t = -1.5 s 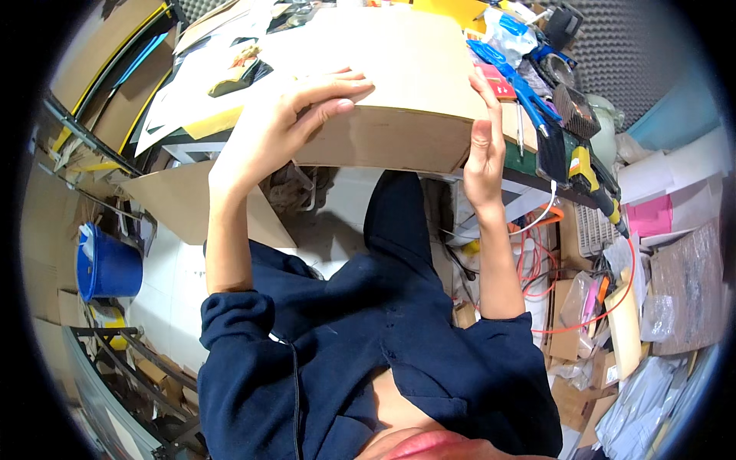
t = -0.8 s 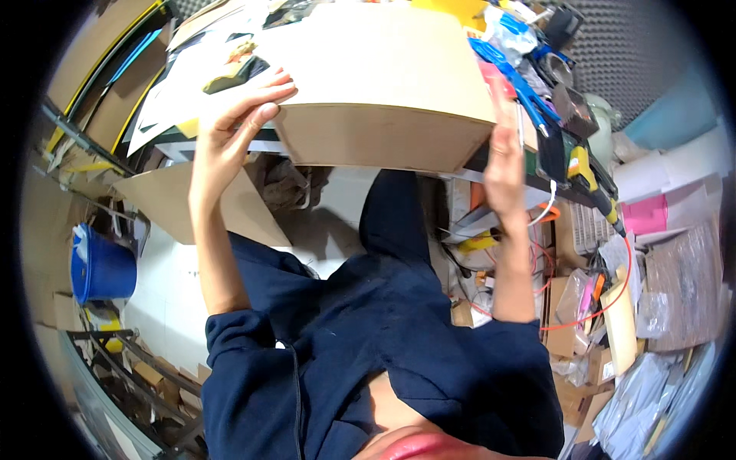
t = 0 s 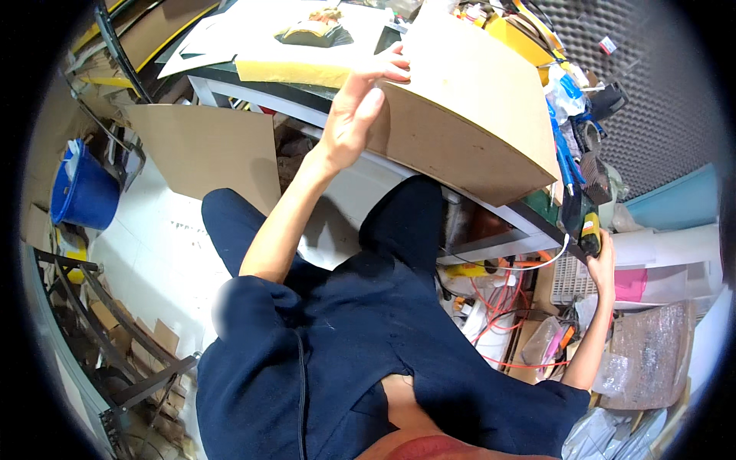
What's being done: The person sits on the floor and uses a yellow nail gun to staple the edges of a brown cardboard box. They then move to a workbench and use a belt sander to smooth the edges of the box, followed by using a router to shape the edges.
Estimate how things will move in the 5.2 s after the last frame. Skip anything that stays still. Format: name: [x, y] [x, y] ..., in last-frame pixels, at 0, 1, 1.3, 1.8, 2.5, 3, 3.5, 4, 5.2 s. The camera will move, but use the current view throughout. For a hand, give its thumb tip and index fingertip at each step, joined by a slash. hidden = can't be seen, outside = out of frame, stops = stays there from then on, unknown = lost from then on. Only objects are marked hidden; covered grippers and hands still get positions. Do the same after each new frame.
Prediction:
brown cardboard box: [466, 109] [458, 111] [455, 111] [454, 111] [459, 112] [462, 115] [458, 118] [462, 118] [462, 124]
yellow and black nail gun: [590, 232] [474, 58] [455, 54] [456, 55] [542, 103] [565, 123] [562, 124] [586, 148] [594, 163]
left hand: [378, 93]/[404, 77] [379, 93]/[395, 70] [382, 93]/[398, 70] [378, 93]/[396, 70] [376, 94]/[391, 70] [377, 90]/[392, 68] [375, 91]/[391, 68] [372, 88]/[388, 67] [369, 87]/[386, 64]
right hand: [595, 251]/[602, 229] [476, 37]/[498, 41] [463, 35]/[491, 42] [472, 50]/[507, 54] [526, 83]/[547, 81] [553, 98]/[561, 96] [543, 97]/[555, 93] [571, 123]/[573, 112] [586, 136]/[579, 125]

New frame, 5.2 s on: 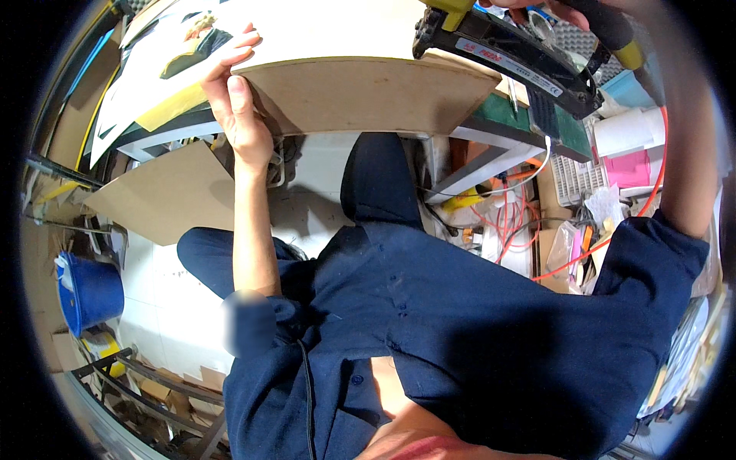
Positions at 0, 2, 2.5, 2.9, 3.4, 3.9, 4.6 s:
brown cardboard box: [359, 63] [357, 59] [354, 46] [349, 48] [349, 94] [364, 92] [366, 77]
yellow and black nail gun: [517, 32] [610, 84] [588, 144] [576, 133] [579, 139] stops
left hand: [236, 81]/[246, 49] [237, 87]/[239, 51] [355, 142]/[387, 85] [344, 141]/[375, 74] [302, 189]/[315, 208] [256, 159]/[239, 98] outside
right hand: [503, 7]/[496, 3] [602, 59]/[618, 72] [596, 154]/[595, 131] [581, 152]/[582, 125] [574, 140]/[580, 103] [448, 203]/[447, 170] [315, 232]/[341, 180]

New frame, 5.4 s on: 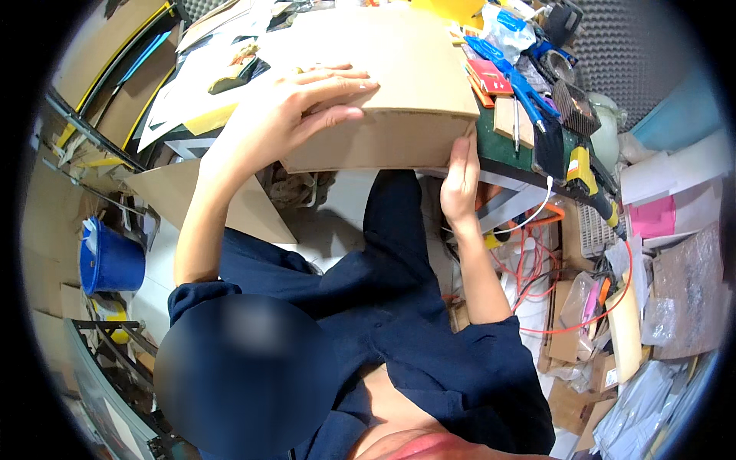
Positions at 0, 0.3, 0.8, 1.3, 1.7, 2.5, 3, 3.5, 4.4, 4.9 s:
brown cardboard box: [368, 92] [374, 83] [363, 86] [363, 90] [363, 90] [363, 90] [363, 90] [367, 89] [382, 87] [377, 89]
yellow and black nail gun: [589, 178] [589, 178] [589, 178] [589, 178] [589, 178] [589, 178] [589, 178] [589, 178] [640, 158] [427, 20]
left hand: [355, 120]/[368, 82] [363, 115]/[377, 77] [359, 113]/[339, 84] [242, 238]/[244, 244] [294, 326]/[296, 333] [300, 365]/[302, 376] [284, 122]/[267, 89] [255, 114]/[270, 86] [268, 116]/[281, 92] [268, 116]/[279, 92]
right hand: [466, 140]/[462, 111] [502, 111]/[477, 73] [485, 102]/[445, 86] [475, 232]/[471, 237] [438, 274]/[440, 274] [435, 258]/[436, 258] [478, 118]/[493, 89] [577, 158]/[575, 129] [635, 156]/[642, 152] outside

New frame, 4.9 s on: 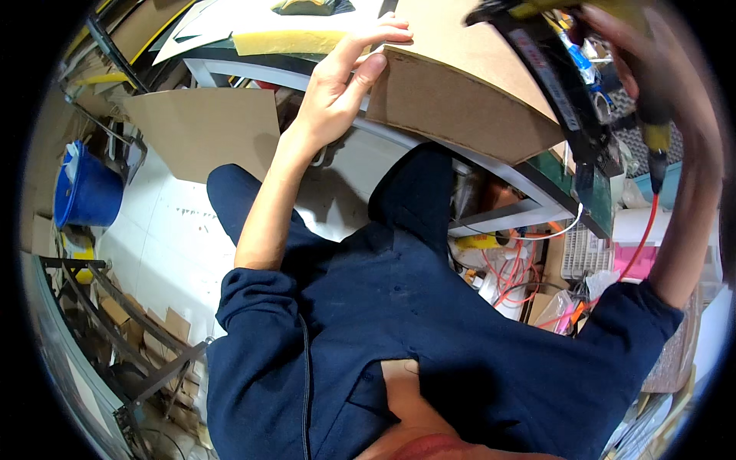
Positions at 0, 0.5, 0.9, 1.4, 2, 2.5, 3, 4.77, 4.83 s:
brown cardboard box: [466, 75] [468, 73] [469, 73] [469, 73] [469, 84] [442, 56] [456, 49] [457, 66] [452, 67]
yellow and black nail gun: [581, 58] [523, 37] [520, 31] [519, 29] [554, 56] [655, 279] [650, 316] [617, 92] [606, 83]
left hand: [383, 59]/[404, 40] [386, 60]/[403, 37] [387, 61]/[406, 36] [387, 60]/[404, 36] [378, 65]/[394, 42] [384, 38]/[389, 17] [427, 52]/[432, 30] [380, 47]/[395, 34] [375, 46]/[396, 33]
right hand: [601, 37]/[602, 37] outside/[529, 15] outside/[524, 13] outside/[521, 10] [550, 24]/[539, 8] [654, 290]/[649, 264] [641, 326]/[644, 302] [608, 91]/[598, 82] [594, 70]/[588, 63]

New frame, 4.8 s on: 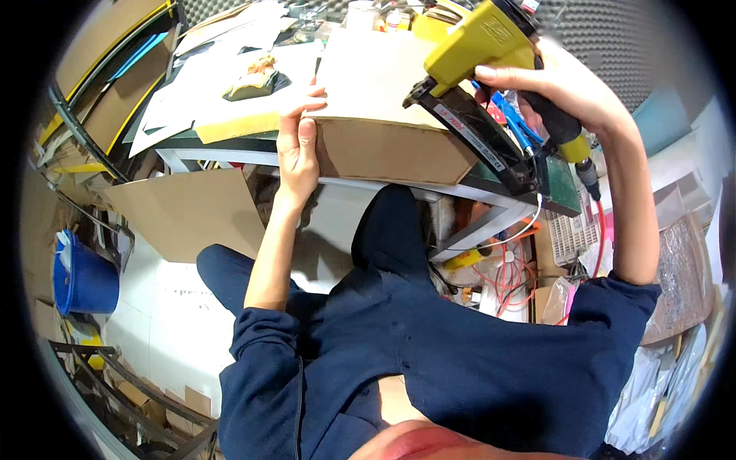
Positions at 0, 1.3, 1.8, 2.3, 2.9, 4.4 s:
yellow and black nail gun: [503, 84] [476, 94] [474, 92] [509, 97] [509, 104] [539, 116]
right hand: [486, 78]/[489, 70] [436, 65]/[464, 68] [429, 59]/[464, 67] [487, 80]/[503, 85] [485, 96]/[507, 77] [506, 93]/[534, 79]

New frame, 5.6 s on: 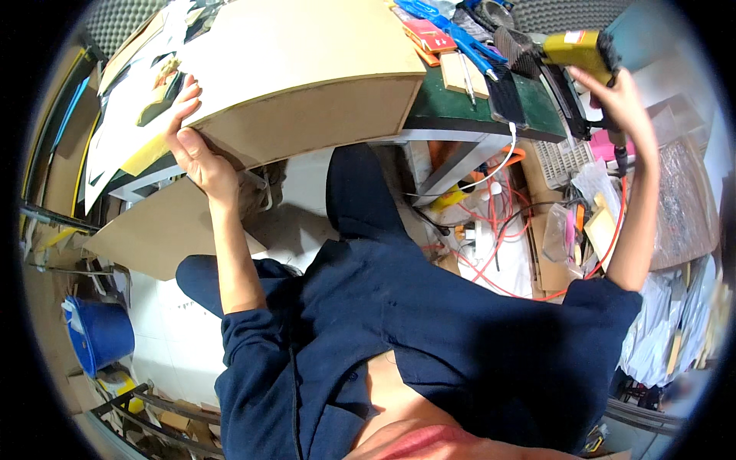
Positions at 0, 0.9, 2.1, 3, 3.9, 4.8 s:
brown cardboard box: [301, 78] [305, 70] [273, 81] [297, 73] [307, 119] [304, 70]
yellow and black nail gun: [581, 75] [538, 109] [542, 112] [542, 112] [542, 112] hidden
left hand: [181, 133]/[195, 98] [163, 144]/[184, 97] [153, 124]/[165, 116] [181, 125]/[191, 114] [223, 215]/[240, 184] [132, 195]/[182, 145]
right hand: [574, 73]/[581, 73] [545, 128]/[541, 95] [485, 157]/[490, 152] [496, 185]/[493, 181] [407, 202]/[403, 158] [457, 196]/[420, 169]

